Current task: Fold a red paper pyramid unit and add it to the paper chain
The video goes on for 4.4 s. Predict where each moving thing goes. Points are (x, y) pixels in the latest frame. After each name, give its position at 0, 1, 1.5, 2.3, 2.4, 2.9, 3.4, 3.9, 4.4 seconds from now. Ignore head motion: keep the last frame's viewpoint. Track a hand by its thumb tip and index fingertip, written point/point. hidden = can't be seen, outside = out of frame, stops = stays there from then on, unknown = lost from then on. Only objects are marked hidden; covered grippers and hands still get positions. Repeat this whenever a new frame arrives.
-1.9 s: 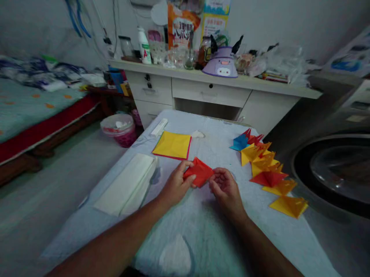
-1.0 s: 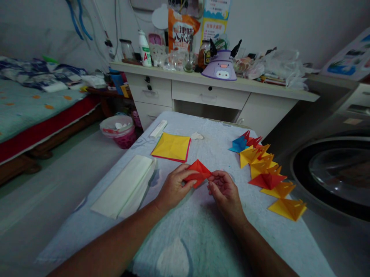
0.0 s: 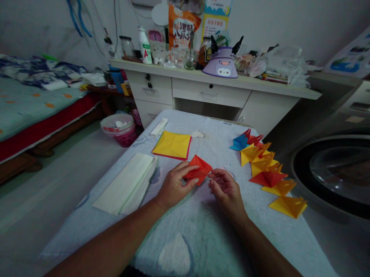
red folded paper unit: (198, 170) (199, 170) (198, 171) (198, 175) (198, 175) (197, 177) (199, 177) (203, 185) (202, 183)
left hand: (196, 178)/(200, 168) (196, 179)/(199, 167) (196, 180)/(200, 167) (198, 182)/(201, 171) (199, 182)/(201, 173) (199, 182)/(188, 154) (202, 183)/(199, 182) (204, 191)/(202, 189) (202, 183)/(201, 177)
right hand: (210, 181)/(211, 172) (211, 180)/(212, 171) (211, 183)/(208, 171) (209, 183)/(203, 180) (209, 183)/(205, 183) (205, 183)/(207, 178) (205, 183)/(212, 168) (209, 179)/(209, 185) (215, 174)/(211, 171)

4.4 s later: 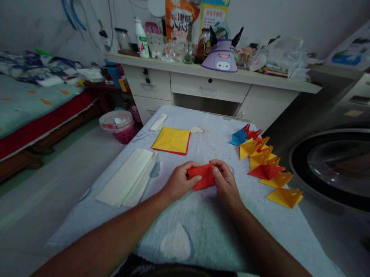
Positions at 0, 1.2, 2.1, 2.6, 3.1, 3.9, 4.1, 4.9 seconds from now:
red folded paper unit: (202, 176) (198, 169) (199, 170) (199, 170) (196, 166) (196, 163) (196, 162) (197, 166)
left hand: (201, 177)/(200, 171) (195, 175)/(196, 162) (193, 173)/(198, 165) (196, 177)/(201, 172) (196, 171)/(196, 165) (194, 171)/(198, 169) (195, 171)/(198, 169) (196, 174)/(198, 175)
right hand: (214, 167)/(210, 165) (211, 174)/(210, 173) (212, 175)/(210, 175) (209, 176)/(207, 175) (212, 171)/(212, 163) (212, 171)/(211, 167) (212, 172)/(209, 166) (212, 175)/(205, 169)

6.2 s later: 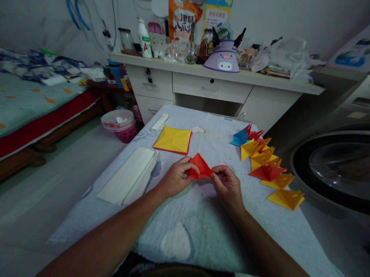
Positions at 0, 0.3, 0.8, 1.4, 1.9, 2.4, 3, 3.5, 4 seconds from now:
left hand: (194, 176)/(198, 176) (194, 177)/(200, 177) (197, 177)/(198, 177) (194, 178)/(199, 179) (197, 180)/(200, 181) (197, 174)/(197, 173) (195, 171)/(195, 169) (196, 172)/(196, 171) (199, 176)/(199, 176)
right hand: (212, 173)/(212, 172) (210, 174)/(213, 172) (215, 177)/(205, 174) (213, 175)/(206, 174) (210, 176)/(211, 174) (212, 176)/(212, 172) (212, 177)/(208, 169) (208, 183)/(204, 166) (208, 180)/(200, 172)

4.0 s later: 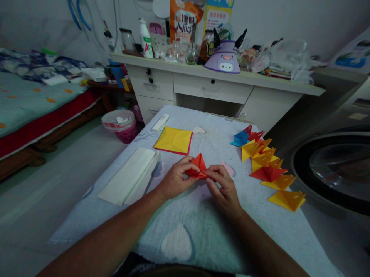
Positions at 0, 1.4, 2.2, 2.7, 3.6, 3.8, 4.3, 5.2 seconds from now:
red folded paper unit: (198, 168) (196, 180) (199, 175) (202, 167) (205, 167) (205, 167) (201, 160) (201, 166)
left hand: (200, 176)/(200, 176) (201, 172)/(199, 176) (195, 163)/(202, 163) (201, 167)/(202, 167) (199, 173)/(201, 169) (200, 173)/(203, 170) (197, 167)/(200, 162) (196, 172)/(204, 166)
right hand: (209, 180)/(201, 173) (202, 179)/(203, 185) (207, 175)/(207, 181) (214, 170)/(204, 173) (209, 172)/(210, 170) (209, 172)/(210, 169) (213, 173)/(212, 165) (211, 176)/(207, 165)

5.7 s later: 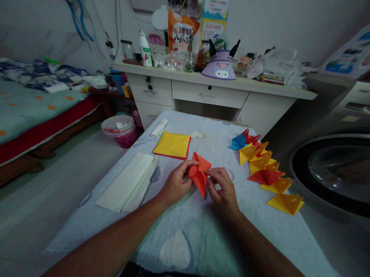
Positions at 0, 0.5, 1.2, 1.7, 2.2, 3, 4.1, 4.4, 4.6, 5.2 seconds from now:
red folded paper unit: (199, 173) (200, 170) (202, 179) (203, 184) (200, 173) (200, 173) (195, 166) stops
left hand: (194, 180)/(198, 164) (197, 180)/(202, 175) (198, 184)/(201, 175) (201, 188)/(199, 190) (199, 178)/(197, 166) (195, 178)/(197, 172) (197, 173)/(196, 169) stops
right hand: (210, 180)/(203, 173) (210, 180)/(203, 177) (205, 180)/(205, 182) (210, 176)/(209, 186) (208, 178)/(208, 173) (208, 178)/(208, 174) (210, 181)/(209, 171) (210, 181)/(207, 169) stops

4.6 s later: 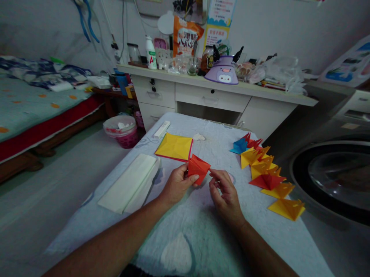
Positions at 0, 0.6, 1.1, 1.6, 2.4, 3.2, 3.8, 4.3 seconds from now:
red folded paper unit: (198, 169) (198, 169) (198, 168) (200, 170) (203, 174) (203, 176) (203, 177) (203, 179)
left hand: (201, 175)/(199, 172) (200, 175)/(199, 172) (200, 178)/(202, 176) (201, 180)/(201, 178) (200, 183)/(205, 183) (195, 186)/(203, 175) (194, 186)/(205, 174) (195, 188)/(203, 181)
right hand: (212, 185)/(209, 171) (211, 187)/(208, 170) (210, 188)/(207, 170) (212, 187)/(208, 174) (215, 181)/(211, 181) (213, 182)/(212, 182) stops

